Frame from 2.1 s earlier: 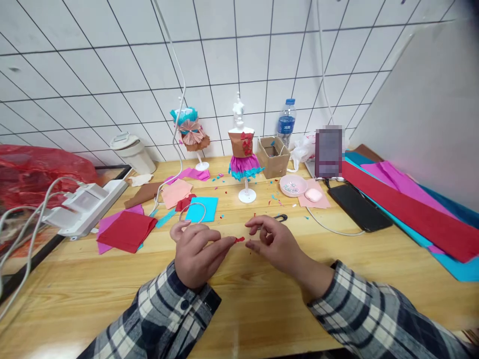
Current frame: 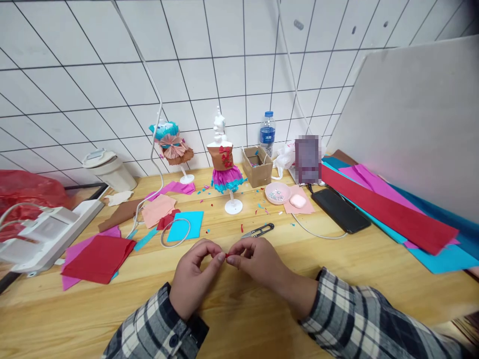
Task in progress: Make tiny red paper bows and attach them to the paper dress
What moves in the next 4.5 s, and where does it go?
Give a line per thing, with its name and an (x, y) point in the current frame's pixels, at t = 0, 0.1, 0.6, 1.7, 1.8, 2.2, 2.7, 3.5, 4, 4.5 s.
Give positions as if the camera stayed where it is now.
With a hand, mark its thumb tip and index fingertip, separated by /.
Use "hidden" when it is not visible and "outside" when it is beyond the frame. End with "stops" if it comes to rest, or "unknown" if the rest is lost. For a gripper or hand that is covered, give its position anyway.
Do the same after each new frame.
tiny red paper bow: (226, 257) (227, 255) (229, 254) (232, 248) (231, 250) (233, 259) (231, 255) (231, 258) (233, 257) (238, 243)
left hand: (224, 253)/(221, 260) (226, 252)/(223, 258) (230, 256)/(226, 259) (233, 253)/(232, 248) (234, 254)/(232, 253) (235, 262)/(233, 265) (231, 259)/(229, 262) (231, 258)/(230, 265) (232, 258)/(231, 265) (213, 245)/(215, 239)
right hand: (227, 260)/(228, 260) (227, 259)/(228, 259) (231, 258)/(230, 257) (234, 251)/(235, 251) (233, 252)/(234, 251) (235, 259)/(237, 260) (235, 256)/(235, 257) (232, 260)/(235, 258) (231, 257)/(235, 258) (241, 244)/(242, 246)

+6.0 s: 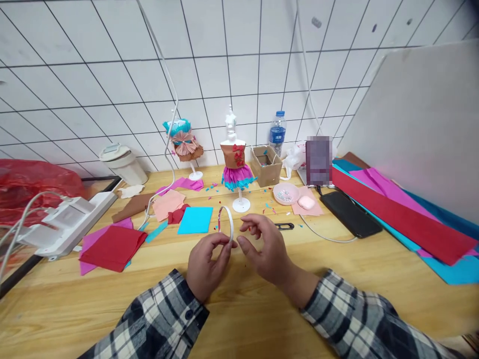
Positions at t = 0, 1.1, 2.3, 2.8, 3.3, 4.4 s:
thin roll of tape: (225, 226) (225, 238) (193, 223) (197, 227) stops
left hand: (228, 244)/(229, 243) (235, 253)/(237, 252) (206, 234)/(208, 233) (232, 241)/(233, 245) (242, 247)/(243, 253) (237, 253)/(238, 258)
right hand: (241, 240)/(242, 222) (239, 246)/(239, 245) (243, 242)/(241, 246) (244, 240)/(244, 245) (242, 244)/(241, 240) (244, 250)/(241, 253)

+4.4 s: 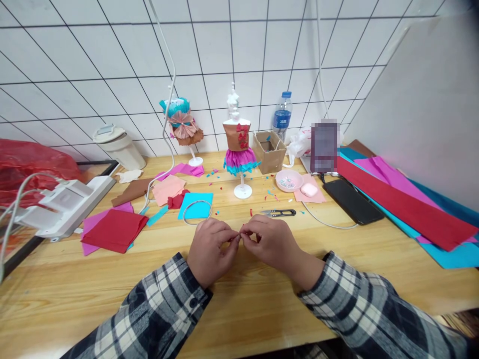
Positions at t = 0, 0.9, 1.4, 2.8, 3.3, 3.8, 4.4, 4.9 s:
left hand: (238, 237)/(239, 242) (237, 234)/(238, 240) (239, 236)/(241, 241) (234, 244)/(247, 240) (233, 242)/(246, 238) (236, 242)/(245, 241) (238, 240)/(242, 239) (239, 236)/(239, 227)
right hand: (245, 234)/(243, 237) (244, 235)/(239, 236) (244, 235)/(242, 237) (279, 197)/(269, 193) (244, 231)/(239, 232) (243, 234)/(244, 237) (244, 235)/(242, 236) (256, 218)/(251, 218)

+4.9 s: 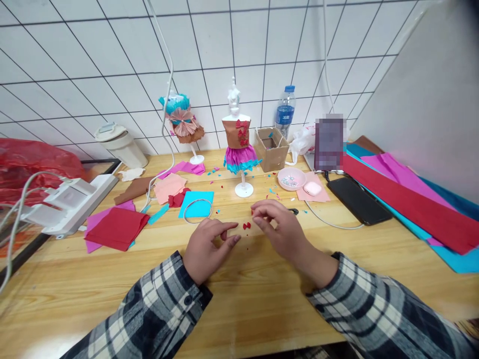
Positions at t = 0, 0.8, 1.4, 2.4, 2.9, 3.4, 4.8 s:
tiny red paper bow: (246, 225) (245, 227) (241, 238) stops
left hand: (239, 236)/(239, 226) (235, 231)/(238, 227) (241, 237)/(241, 237) (235, 235)/(235, 240) (237, 234)/(236, 239) (237, 237)/(234, 241) (238, 236)/(237, 236)
right hand: (256, 217)/(251, 218) (248, 227)/(247, 188) (246, 237)/(248, 193) (242, 236)/(238, 236) (243, 235)/(238, 235) (242, 237)/(239, 235) (241, 241)/(242, 241)

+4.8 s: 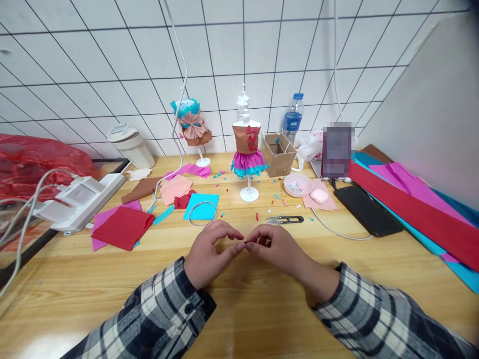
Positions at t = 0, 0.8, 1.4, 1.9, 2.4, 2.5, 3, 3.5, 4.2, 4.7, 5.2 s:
tiny red paper bow: (245, 243) (245, 237) (245, 242) (244, 238) (254, 211) (260, 188) (257, 150) (255, 153) (254, 153) (253, 156) (255, 152)
left hand: (244, 241)/(242, 240) (243, 239)/(242, 244) (244, 244)/(243, 250) (242, 239)/(240, 245) (237, 222)/(237, 224) (231, 203)/(237, 205) (249, 162)/(247, 160) (241, 150)/(247, 156) (246, 150)/(252, 156) (253, 151)/(251, 165) (259, 154)/(253, 160)
right hand: (246, 246)/(247, 247) (246, 241)/(249, 240) (247, 244)/(246, 238) (248, 237)/(248, 238) (255, 210)/(255, 214) (260, 190)/(259, 193) (256, 153)/(254, 158) (253, 156)/(252, 161) (256, 152)/(253, 158) (256, 153)/(254, 159) (254, 153)/(261, 162)

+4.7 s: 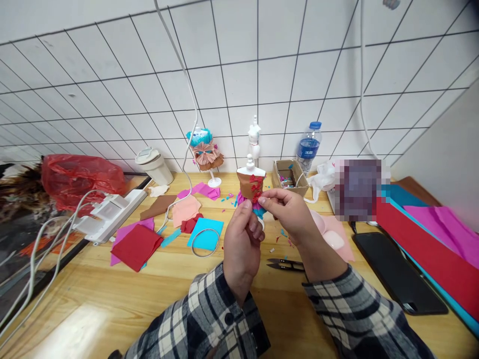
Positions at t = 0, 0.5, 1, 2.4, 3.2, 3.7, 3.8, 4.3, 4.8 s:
black thread snips: (286, 264) (286, 264) (286, 264) (286, 264) (286, 264) (286, 264) (286, 264) (288, 270) (278, 274)
small red paper scrap: (189, 225) (189, 225) (189, 225) (189, 225) (189, 225) (189, 225) (188, 225) (187, 223) (178, 216)
left hand: (254, 202)/(252, 214) (260, 205)/(255, 206) (257, 204)/(251, 207) (226, 228)/(221, 214) (255, 222)/(253, 220) (245, 226)/(241, 215) (219, 226)/(218, 219) (189, 227)/(185, 221) (167, 216)/(169, 211)
right hand: (259, 199)/(259, 200) (256, 201)/(264, 208) (263, 196)/(274, 197) (287, 228)/(290, 234) (292, 251)/(291, 253) (295, 253)/(293, 253) (296, 257)/(294, 252) (292, 270)/(295, 269) (284, 271)/(286, 270)

